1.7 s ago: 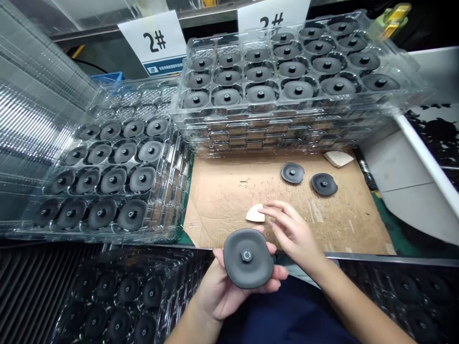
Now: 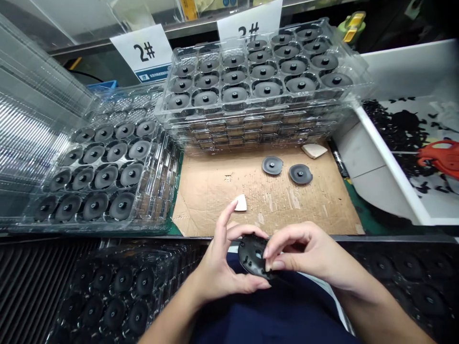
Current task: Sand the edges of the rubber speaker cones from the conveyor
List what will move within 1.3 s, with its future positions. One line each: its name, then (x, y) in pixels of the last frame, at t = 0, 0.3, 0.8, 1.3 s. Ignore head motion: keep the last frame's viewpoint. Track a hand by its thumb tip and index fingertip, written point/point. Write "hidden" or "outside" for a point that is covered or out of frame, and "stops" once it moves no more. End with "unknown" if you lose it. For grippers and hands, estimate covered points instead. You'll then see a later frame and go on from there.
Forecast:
black rubber speaker cone: (256, 256) (261, 244) (268, 220) (272, 224)
left hand: (268, 289)/(235, 200) (273, 280)/(239, 196) (277, 252)/(247, 183) (278, 249)/(256, 186)
right hand: (268, 270)/(265, 260) (273, 259)/(273, 250) (284, 227)/(286, 218) (282, 233)/(280, 222)

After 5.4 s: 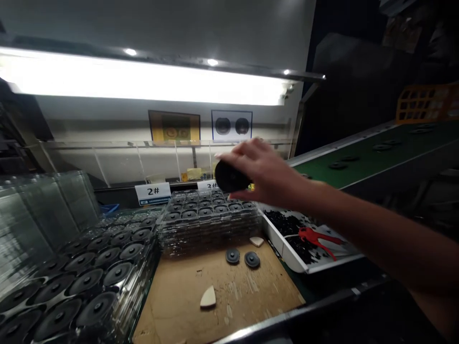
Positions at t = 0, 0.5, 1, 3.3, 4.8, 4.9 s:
black rubber speaker cone: (232, 176) (222, 295) (211, 287) (194, 284) (191, 289) (192, 288)
white wedge-shaped sanding sponge: (208, 297) (208, 297) (208, 297) (189, 265) (194, 290) (186, 274)
right hand: (230, 195)/(217, 159) (217, 317)/(208, 291) (201, 303)/(204, 281) (195, 260)/(188, 261) (191, 280)/(182, 284) (193, 270)/(184, 272)

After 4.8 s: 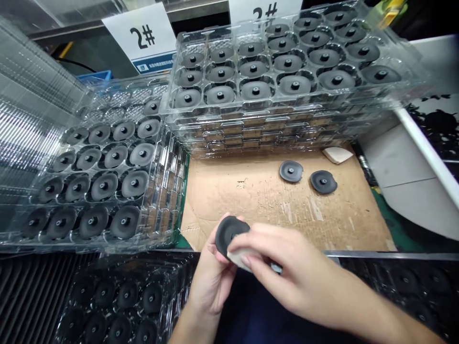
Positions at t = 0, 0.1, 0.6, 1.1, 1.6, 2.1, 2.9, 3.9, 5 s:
black rubber speaker cone: (234, 238) (236, 240) (245, 250) (243, 248) (245, 251) (241, 253) (236, 246) (246, 239) (233, 236)
white wedge-shaped sanding sponge: (242, 258) (225, 232) (254, 225) (276, 235) (263, 233) (240, 229) (242, 275) (254, 199) (231, 243)
left hand: (237, 241)/(236, 215) (244, 242)/(244, 220) (247, 261)/(245, 221) (239, 256)/(238, 220) (234, 254)/(243, 222) (230, 262)/(239, 222) (238, 255)/(234, 221) (243, 245)/(254, 215) (231, 250)/(238, 218)
right hand: (236, 252)/(218, 252) (240, 242)/(220, 235) (268, 224)/(247, 220) (278, 233)/(269, 225) (252, 236)/(235, 235) (254, 230)/(233, 234) (240, 265)/(219, 263) (267, 206)/(248, 199) (232, 246)/(216, 241)

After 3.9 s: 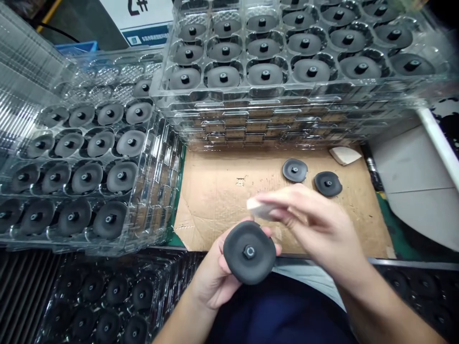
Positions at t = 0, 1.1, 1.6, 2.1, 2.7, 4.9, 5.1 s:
black rubber speaker cone: (249, 252) (233, 247) (243, 270) (246, 278) (256, 285) hidden hidden
white wedge-shaped sanding sponge: (263, 208) (234, 258) (242, 263) (274, 215) (239, 274) (233, 296) (254, 253)
left hand: (246, 262)/(258, 223) (231, 266)/(239, 224) (240, 276)/(250, 229) (230, 306)/(247, 234) (239, 290)/(258, 246) unknown
right hand: (274, 214)/(253, 206) (232, 261)/(213, 254) (267, 279)/(235, 279) (281, 223)/(262, 211) (287, 274)/(255, 261) (263, 317)/(231, 315) (253, 278)/(231, 281)

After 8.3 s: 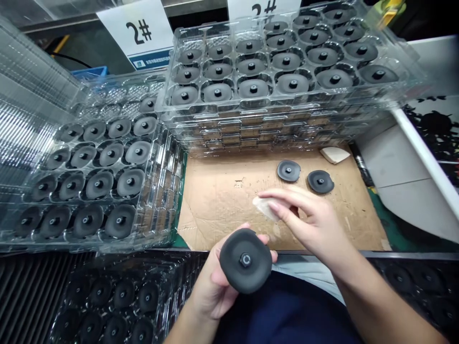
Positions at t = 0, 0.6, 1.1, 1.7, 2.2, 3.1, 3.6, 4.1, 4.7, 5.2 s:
black rubber speaker cone: (246, 260) (250, 260) (243, 252) (236, 245) (232, 242) (228, 243) hidden hidden (228, 256) (256, 273)
white wedge-shaped sanding sponge: (266, 207) (261, 234) (249, 225) (225, 252) (220, 247) (232, 259) (238, 232) (243, 208) (246, 216) (246, 216)
left hand: (226, 277)/(248, 228) (231, 269)/(255, 227) unknown
right hand: (268, 211)/(253, 208) (281, 243)/(258, 234) (262, 231)/(240, 234) (265, 257)/(231, 255) (257, 244)/(229, 240) (230, 261)/(211, 254) (261, 248)/(238, 244) (251, 215)/(230, 215) (261, 234)/(247, 232) (283, 259)/(271, 240)

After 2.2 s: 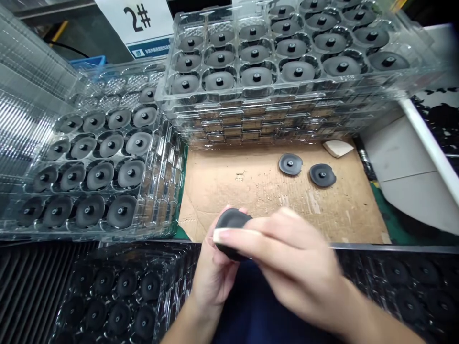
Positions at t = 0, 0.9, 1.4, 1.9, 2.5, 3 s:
black rubber speaker cone: (234, 232) (230, 233) hidden hidden (229, 245) (257, 261)
white wedge-shaped sanding sponge: (222, 235) (234, 247) (239, 220) (245, 198) (247, 209) (247, 209)
left hand: (224, 240)/(226, 209) (233, 250)/(226, 215) unknown
right hand: (259, 233)/(231, 228) (232, 248)/(213, 242) (263, 236)/(240, 232) (253, 204)/(232, 205) (262, 226)/(248, 224) (284, 250)/(272, 231)

